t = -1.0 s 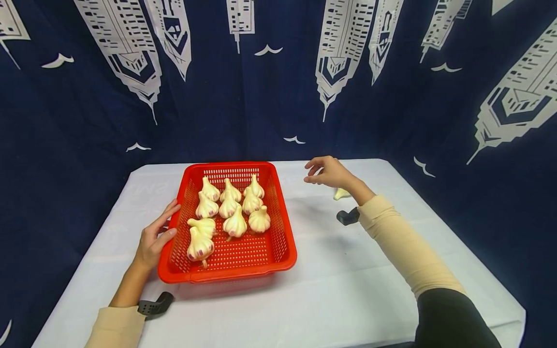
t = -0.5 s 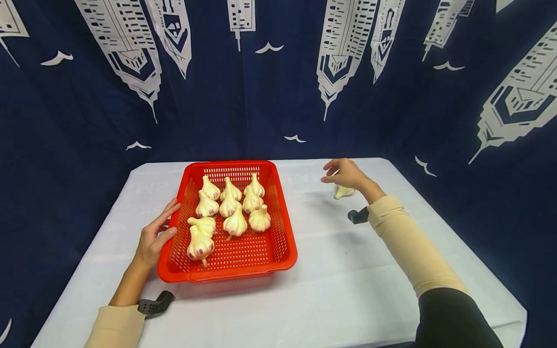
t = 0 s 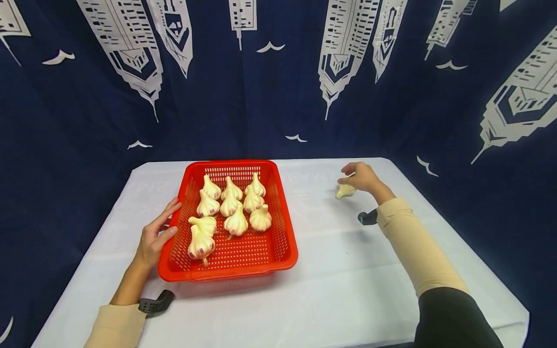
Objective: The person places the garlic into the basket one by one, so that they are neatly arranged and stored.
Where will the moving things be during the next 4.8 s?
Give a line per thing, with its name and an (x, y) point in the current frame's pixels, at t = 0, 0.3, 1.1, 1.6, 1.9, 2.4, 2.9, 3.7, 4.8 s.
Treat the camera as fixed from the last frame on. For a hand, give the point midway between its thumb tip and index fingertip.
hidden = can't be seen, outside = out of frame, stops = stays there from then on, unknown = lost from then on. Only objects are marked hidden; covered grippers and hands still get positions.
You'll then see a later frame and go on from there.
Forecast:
white garlic bulb: (346, 189) (346, 189) (345, 189) (344, 191) (343, 190) (335, 180) (330, 174) (315, 162) (273, 176)
right hand: (347, 177) (350, 178) (354, 188) (353, 191) (353, 188) (342, 181) (335, 173) (322, 162) (280, 175)

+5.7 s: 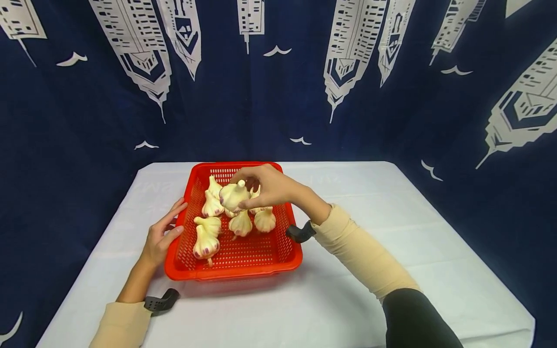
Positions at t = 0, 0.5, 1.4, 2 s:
white garlic bulb: (234, 196) (226, 221) (232, 246) (232, 249)
right hand: (242, 196) (232, 220) (241, 245) (244, 245)

